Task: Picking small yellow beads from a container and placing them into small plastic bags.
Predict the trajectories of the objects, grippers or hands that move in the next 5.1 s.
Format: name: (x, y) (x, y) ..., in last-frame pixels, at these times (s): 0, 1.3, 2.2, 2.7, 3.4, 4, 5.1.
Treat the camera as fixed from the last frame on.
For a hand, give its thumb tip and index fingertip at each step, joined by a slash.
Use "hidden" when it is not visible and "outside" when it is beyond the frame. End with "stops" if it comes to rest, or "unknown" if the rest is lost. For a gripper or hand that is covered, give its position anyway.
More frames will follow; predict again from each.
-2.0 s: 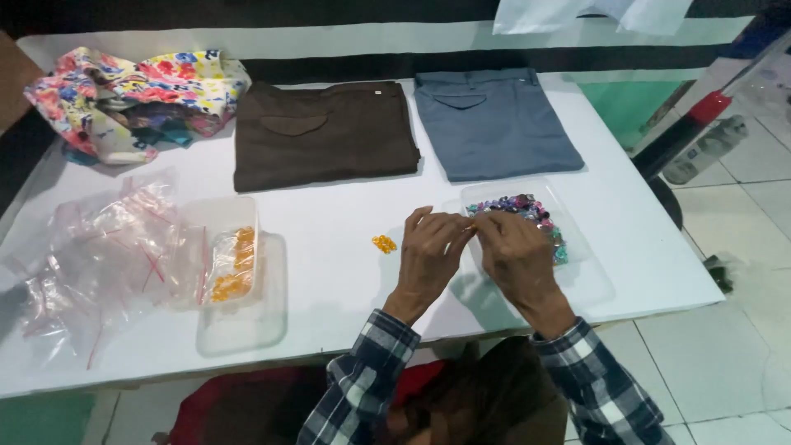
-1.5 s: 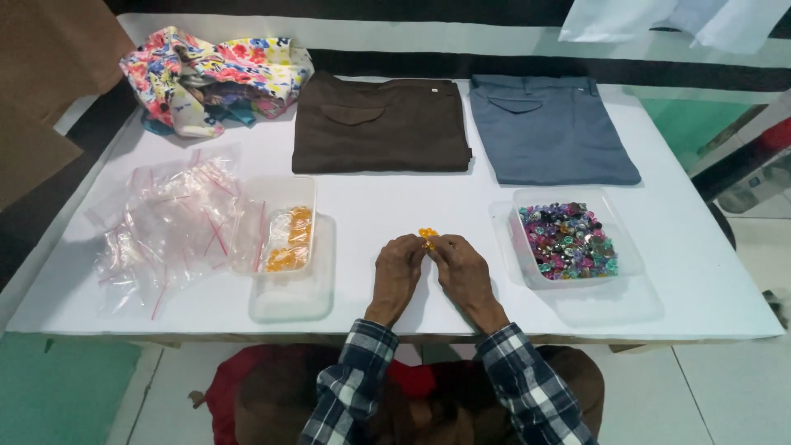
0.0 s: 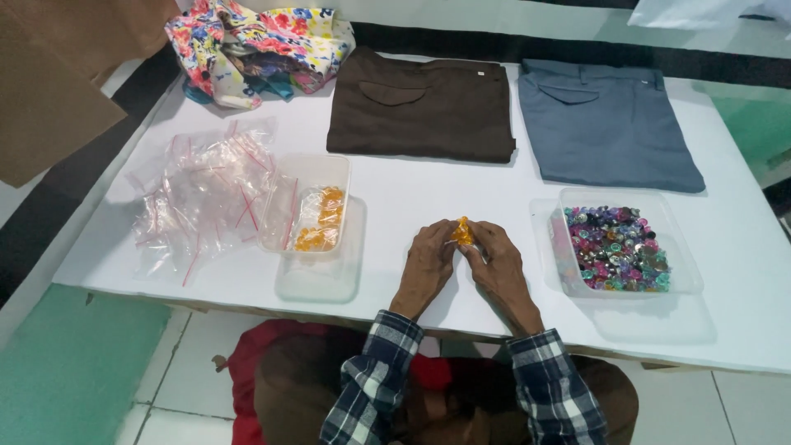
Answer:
small clear zip bag: hidden hidden (222, 234) (231, 244) (190, 265) (351, 264) (441, 246)
left hand: (453, 245)/(459, 226) (213, 241)/(192, 214) (213, 237)/(215, 229) (204, 248)/(207, 241) (164, 265)/(159, 245) (308, 269)/(314, 262) (435, 249)/(437, 247)
right hand: (463, 243)/(469, 220) (233, 272)/(217, 227) (238, 246)/(238, 227) (249, 255)/(245, 232) (203, 269)/(213, 240) (381, 257)/(382, 248) (454, 245)/(450, 229)

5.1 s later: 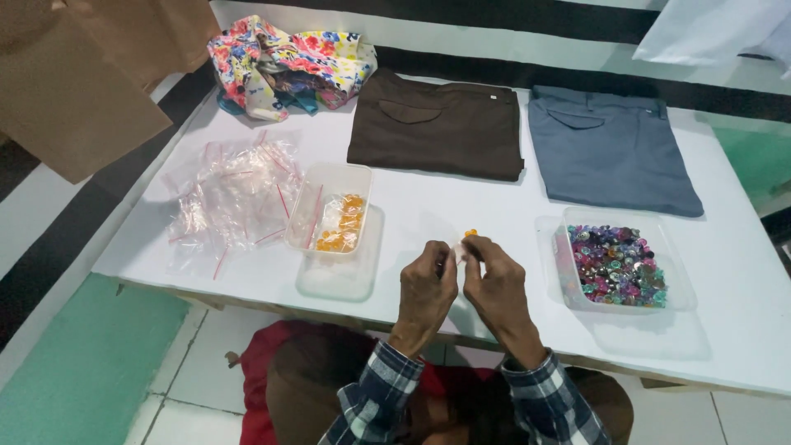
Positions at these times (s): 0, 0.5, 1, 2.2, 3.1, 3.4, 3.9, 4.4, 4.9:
small clear zip bag: (456, 255) (453, 242) (478, 254) (450, 249) (444, 247) (450, 248) (452, 253) (444, 250) (446, 250)
left hand: (450, 257)/(452, 256) (451, 248)/(455, 240) (469, 269)/(480, 258) (446, 248)/(449, 239) (441, 246)/(442, 240) (447, 247)/(449, 242) (450, 248)/(449, 243) (439, 249)/(437, 243) (443, 248)/(443, 244)
right hand: (468, 254)/(465, 239) (471, 267)/(460, 256) (495, 271)/(484, 263) (482, 253)/(481, 243) (486, 250)/(485, 241) (468, 232)/(469, 219) (468, 239)/(466, 225) (481, 243)/(474, 231) (498, 240)/(497, 228)

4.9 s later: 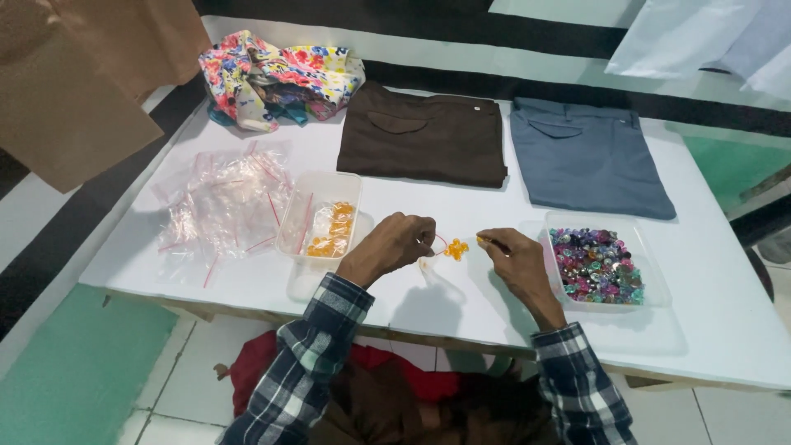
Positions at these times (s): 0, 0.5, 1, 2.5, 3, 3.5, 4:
small bunch of yellow beads: (456, 250) (456, 250) (456, 252) (450, 249) (430, 265) (430, 266) (422, 262)
right hand: (481, 244)/(480, 233) (469, 239)/(462, 222) (474, 256)/(469, 248) (454, 258)/(458, 243) (449, 242)/(448, 228) (455, 243)/(444, 229) (447, 256)/(444, 250)

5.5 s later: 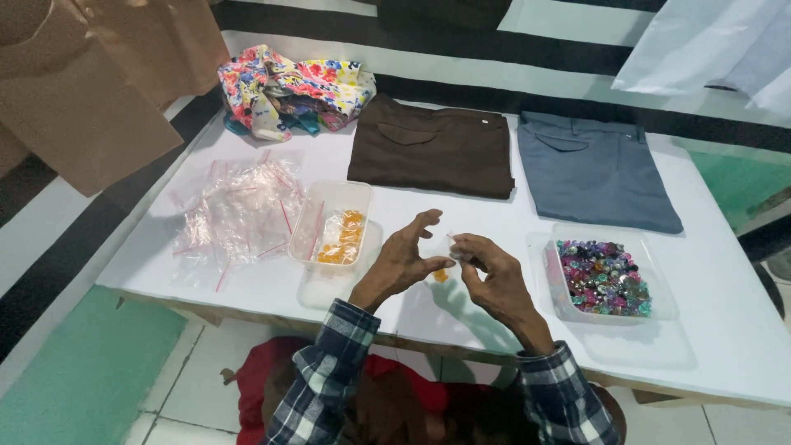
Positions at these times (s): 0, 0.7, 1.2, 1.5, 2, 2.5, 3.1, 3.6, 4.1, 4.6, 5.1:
small clear zip bag: (442, 257) (459, 274) (451, 282) (444, 283) (427, 265) (337, 205) (341, 211) (340, 223) stops
small bunch of yellow beads: (441, 274) (458, 288) (451, 293) (445, 292) (428, 278) (351, 209) (347, 213) (342, 222) stops
left hand: (454, 266)/(440, 216) (462, 267)/(457, 250) (459, 275)/(457, 265) (455, 270)/(454, 266) (426, 246)/(426, 243) (317, 196)/(316, 197) (327, 197)/(322, 181) (325, 223)/(327, 218) stops
right hand: (464, 263)/(453, 244) (473, 262)/(469, 255) (463, 271)/(458, 266) (462, 270)/(456, 266) (436, 282)/(437, 264) (355, 201)/(360, 195) (356, 198)/(362, 181) (355, 226)/(350, 219) stops

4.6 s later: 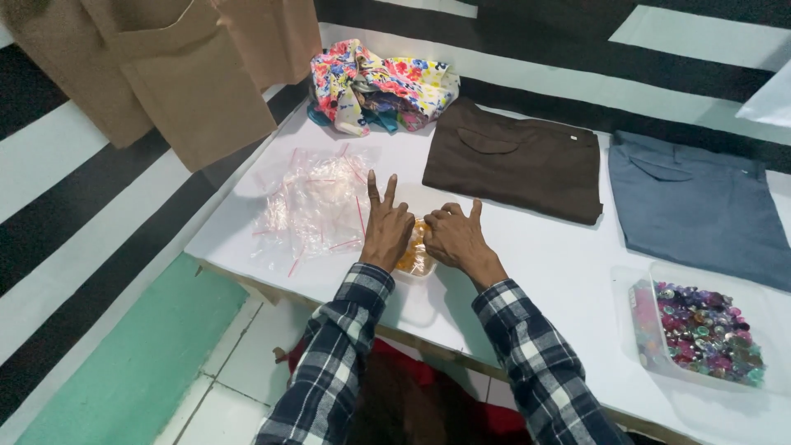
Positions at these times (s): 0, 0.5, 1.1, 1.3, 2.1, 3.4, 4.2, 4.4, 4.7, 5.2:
small bunch of yellow beads: (420, 231) (420, 231) (420, 231) (424, 231) (437, 225) stops
left hand: (408, 225)/(406, 224) (404, 227)/(406, 225) (408, 222)/(416, 219) (417, 215)/(421, 211) (638, 308)/(649, 299) (666, 313)/(663, 316) (680, 315)/(685, 315) (682, 318)/(689, 322) (677, 315)/(685, 318) (676, 316)/(674, 322)
right hand: (430, 233)/(425, 222) (429, 233)/(425, 224) (424, 223)/(425, 212) (428, 214)/(427, 206) (687, 272)/(675, 259) (707, 337)/(709, 329) (750, 326)/(742, 303) (736, 350)/(721, 339) (735, 333)/(719, 322) (728, 332)/(717, 321)

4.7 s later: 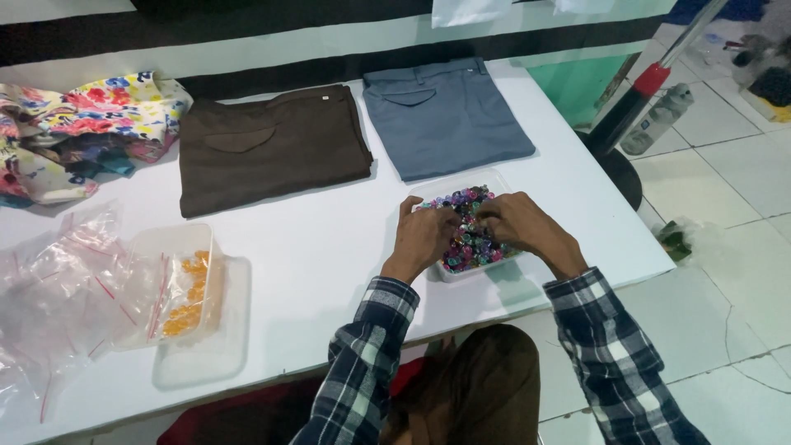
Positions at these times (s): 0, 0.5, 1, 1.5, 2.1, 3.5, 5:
left hand: (448, 228)/(455, 227) (448, 230)/(451, 234) (452, 230)/(456, 233) (450, 227)/(456, 229) (446, 227)/(453, 220) (453, 223)/(457, 216) (468, 215)/(470, 206)
right hand: (485, 223)/(476, 218) (477, 226)/(471, 219) (470, 237)/(476, 230) (485, 216)/(476, 214) (486, 226)/(487, 221) (486, 203)/(477, 194) (482, 215)/(471, 207)

